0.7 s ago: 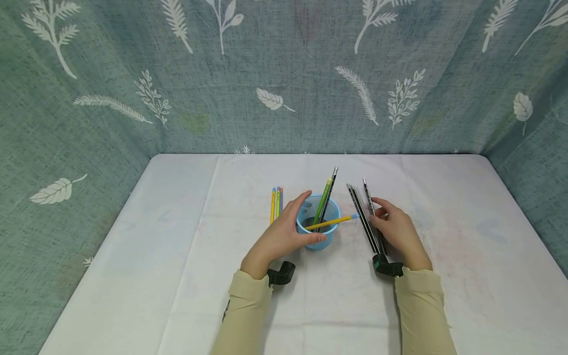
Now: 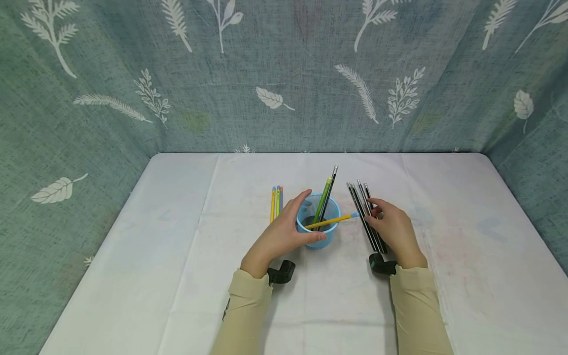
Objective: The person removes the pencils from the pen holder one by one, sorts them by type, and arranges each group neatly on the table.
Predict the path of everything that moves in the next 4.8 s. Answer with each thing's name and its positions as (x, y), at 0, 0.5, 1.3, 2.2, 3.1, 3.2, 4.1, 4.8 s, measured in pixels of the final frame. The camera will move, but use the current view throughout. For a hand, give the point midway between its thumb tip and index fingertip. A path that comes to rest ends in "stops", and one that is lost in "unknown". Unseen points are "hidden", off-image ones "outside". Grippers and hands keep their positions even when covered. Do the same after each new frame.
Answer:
left hand: (307, 211) (307, 212) (308, 211) (306, 212) (306, 211) (306, 210) (308, 211) (322, 215)
right hand: (356, 208) (354, 210) (357, 207) (337, 197) (321, 205) (321, 207) (314, 216) (315, 212)

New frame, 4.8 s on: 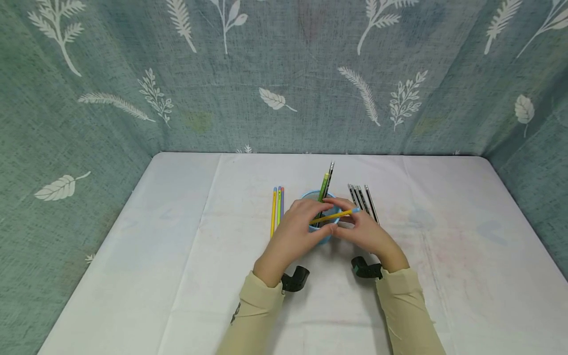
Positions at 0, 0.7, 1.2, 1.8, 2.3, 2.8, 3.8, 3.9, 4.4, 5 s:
yellow pencil with blue cap: (333, 217) (327, 224) (325, 220) (312, 210) (298, 203) (275, 191) (255, 193) (256, 197) (259, 205) (264, 214)
left hand: (324, 215) (322, 225) (318, 220) (304, 206) (291, 195) (266, 181) (246, 181) (246, 183) (249, 190) (254, 197)

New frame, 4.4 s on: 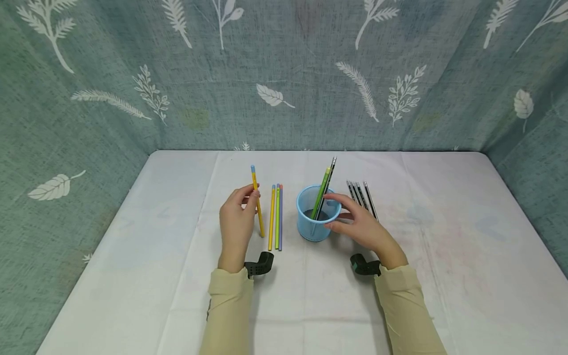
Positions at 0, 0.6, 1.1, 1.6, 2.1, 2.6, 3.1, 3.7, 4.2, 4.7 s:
yellow pencil with blue cap: (258, 202) (263, 211) (266, 221) (268, 225) (266, 215) stops
left hand: (248, 188) (253, 195) (256, 202) (258, 207) (259, 205) (273, 206) (289, 201) (303, 204) stops
right hand: (315, 210) (315, 210) (314, 211) (314, 211) (314, 211) (313, 211) (313, 212) (314, 211) (325, 197) (314, 191)

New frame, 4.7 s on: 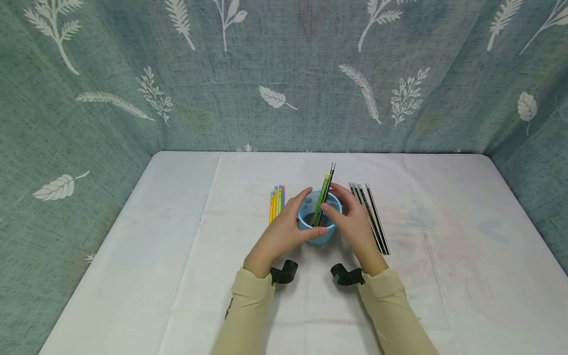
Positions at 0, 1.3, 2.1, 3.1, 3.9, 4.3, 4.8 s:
black pencil with silver end: (327, 195) (325, 201) (323, 202) (373, 185) (361, 204) (355, 215) (352, 220)
right hand: (316, 192) (313, 203) (310, 206) (361, 183) (349, 192) (343, 202) (340, 207)

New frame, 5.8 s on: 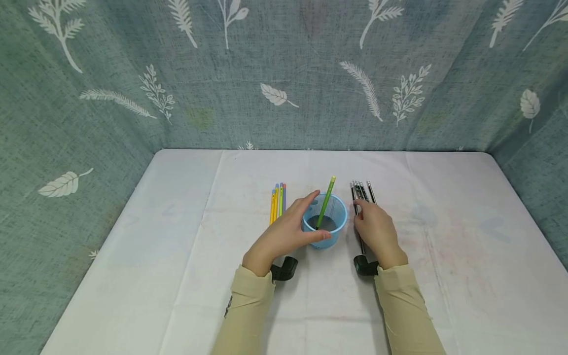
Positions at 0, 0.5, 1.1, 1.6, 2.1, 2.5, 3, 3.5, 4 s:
left hand: (314, 211) (313, 212) (312, 211) (311, 207) (310, 199) (311, 194) (311, 195) (311, 199) (309, 200)
right hand: (344, 208) (333, 201) (332, 190) (320, 201) (318, 205) (317, 205) (316, 206) (314, 210) (313, 210)

